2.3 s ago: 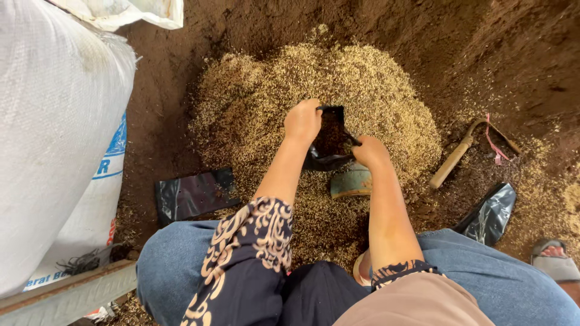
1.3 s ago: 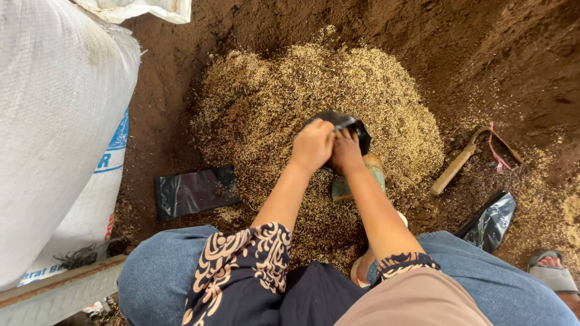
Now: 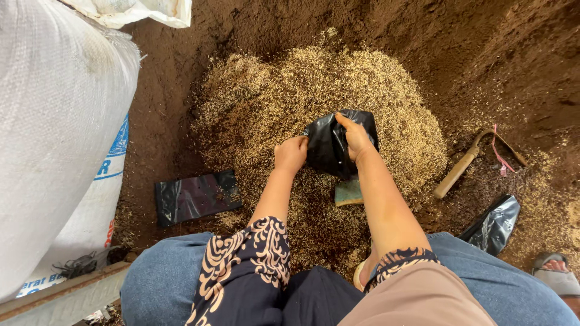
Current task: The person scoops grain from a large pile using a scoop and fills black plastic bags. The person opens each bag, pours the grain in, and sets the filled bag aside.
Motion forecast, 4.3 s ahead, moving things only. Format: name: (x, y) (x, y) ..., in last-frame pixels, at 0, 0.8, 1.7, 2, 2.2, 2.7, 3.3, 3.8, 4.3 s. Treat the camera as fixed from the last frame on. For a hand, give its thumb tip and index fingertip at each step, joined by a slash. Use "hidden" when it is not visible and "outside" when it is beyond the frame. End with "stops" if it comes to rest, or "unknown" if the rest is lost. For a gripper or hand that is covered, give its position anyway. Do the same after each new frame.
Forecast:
black plastic planting bag: (339, 142) (341, 150) (343, 152) (338, 147) (336, 145) (334, 145) (323, 146) (317, 142) (317, 142)
curved yellow scoop: (350, 191) (350, 191) (350, 191) (350, 191) (350, 191) (350, 191) (350, 191) (350, 191) (360, 178)
left hand: (304, 142)/(305, 141) (311, 136)/(302, 132) (311, 150)/(306, 139) (299, 152)/(302, 134) (295, 152)/(300, 136) (325, 140)/(304, 120) (291, 132)/(282, 128) (250, 135)/(251, 138) (279, 172)/(261, 174)
right hand: (335, 117)/(330, 120) (323, 133)/(337, 145) (333, 133)/(333, 143) (330, 127)/(318, 132) (330, 123)/(314, 129) (342, 118)/(347, 124) (355, 134)/(363, 129) (373, 153)/(371, 145) (359, 176)/(389, 170)

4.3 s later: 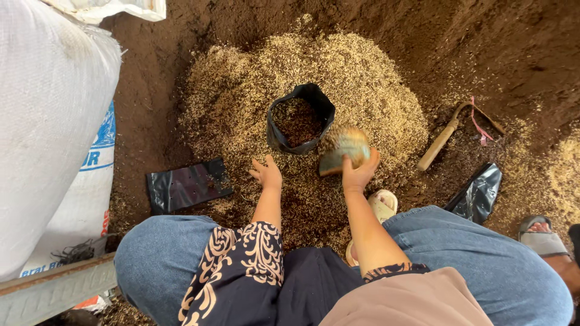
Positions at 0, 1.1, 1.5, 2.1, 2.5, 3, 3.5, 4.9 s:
curved yellow scoop: (345, 151) (380, 110) (364, 153) (358, 162) (396, 117) (350, 107) (332, 82) (381, 124)
left hand: (268, 154)/(252, 158) (281, 158)/(259, 162) (298, 155)/(275, 162) (345, 158)/(329, 144) (338, 136)/(342, 132) (293, 127)/(278, 118) (293, 127)/(279, 115) (269, 115)/(266, 114)
right hand: (346, 152)/(375, 144) (378, 117)/(404, 87) (367, 154)/(383, 135) (361, 161)/(358, 159) (398, 118)/(397, 124) (359, 90)/(367, 101) (320, 92)/(359, 53) (301, 132)/(291, 115)

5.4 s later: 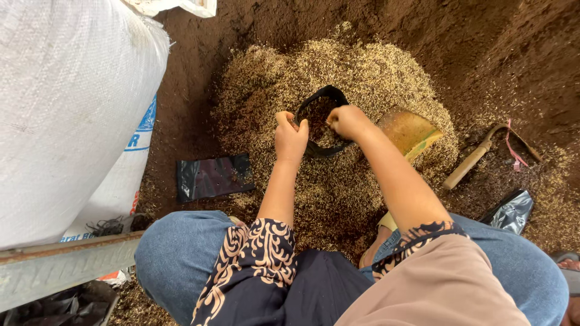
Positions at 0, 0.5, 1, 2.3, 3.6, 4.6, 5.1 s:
black plastic planting bag: (324, 120) (325, 117) (335, 122) (352, 135) (356, 125) (350, 128) (351, 149)
left hand: (305, 121)/(293, 119) (313, 140)/(311, 151) (318, 126)/(303, 130) (345, 133)/(342, 141) (347, 105)/(336, 100) (337, 98)/(336, 99) (353, 157)/(355, 157)
right hand: (333, 124)/(327, 122) (325, 147)/(318, 133) (346, 114)/(345, 107) (344, 151)/(341, 133) (371, 133)/(393, 148) (339, 124)/(340, 112) (340, 173)/(344, 153)

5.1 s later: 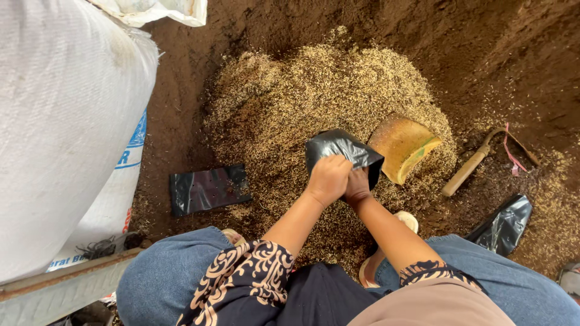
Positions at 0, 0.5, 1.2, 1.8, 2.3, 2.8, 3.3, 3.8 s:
black plastic planting bag: (343, 157) (337, 151) (330, 145) (321, 137) (333, 139) (333, 139) (329, 144) (324, 133)
left hand: (346, 169)/(348, 169) (328, 150)/(327, 151) (310, 118)/(307, 120) (301, 132)/(287, 117) (271, 131)/(273, 131) (291, 163)/(294, 165) (320, 131)/(295, 118) (294, 131)/(299, 140)
right hand: (333, 180)/(337, 159) (321, 167)/(325, 146) (335, 173)/(329, 166) (345, 126)/(359, 111) (376, 139)/(363, 141) (304, 161)/(295, 160) (350, 110)/(347, 112) (359, 131)/(361, 125)

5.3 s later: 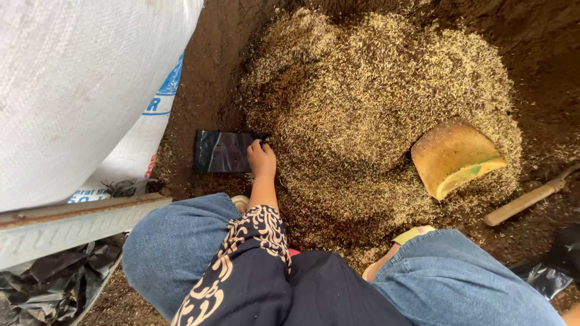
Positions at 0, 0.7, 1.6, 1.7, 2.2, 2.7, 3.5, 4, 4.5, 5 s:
black plastic planting bag: (567, 254) hidden outside stops
stack of flat black bags: (230, 152) (271, 145) (322, 153) (325, 149) (332, 148) (297, 118) (232, 168) stops
black plastic planting bag: hidden hidden hidden (355, 122) (367, 129) (427, 146) (329, 114) (336, 123) (345, 127) (344, 120)
left hand: (266, 143)/(258, 139) (279, 123)/(274, 125) (338, 131)/(339, 127) (336, 124)/(339, 122) (343, 121)/(346, 128) (264, 95)/(276, 97) (288, 102)/(293, 101) (334, 110)/(336, 113) (350, 112)/(349, 114) (350, 115)/(346, 118)
right hand: (532, 165)/(546, 161) (359, 139)/(372, 128) (350, 132)/(348, 135) (353, 134)/(353, 133) (363, 127)/(369, 128) (467, 137)/(452, 139) (373, 109)/(370, 102) (357, 114)/(355, 116) (362, 112)/(359, 110) (358, 109)/(354, 107)

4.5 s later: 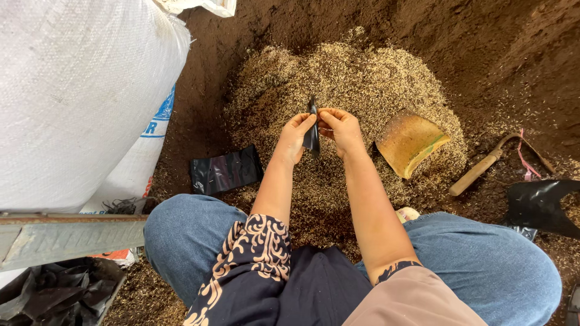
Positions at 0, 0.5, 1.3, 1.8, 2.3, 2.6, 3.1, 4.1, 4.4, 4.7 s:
black plastic planting bag: (312, 128) (310, 124) (307, 129) (317, 123) (312, 120) (320, 129) (317, 133) (318, 145) (317, 142) (326, 147)
left hand: (313, 115)/(313, 117) (314, 118)/(312, 122) (285, 120)/(290, 120) (294, 122)/(282, 108) (301, 120)/(296, 118) (310, 125)/(300, 120) (284, 135)/(283, 129) (288, 147)/(282, 134) (294, 140)/(285, 138) (305, 148)/(300, 142)
right hand: (322, 113)/(320, 113) (320, 113)/(317, 113) (325, 137)/(324, 125) (352, 126)/(350, 120) (318, 126)/(342, 115) (334, 128)/(338, 120) (345, 138)/(350, 131) (346, 144)/(352, 135) (338, 129)/(342, 118) (315, 158)/(308, 142)

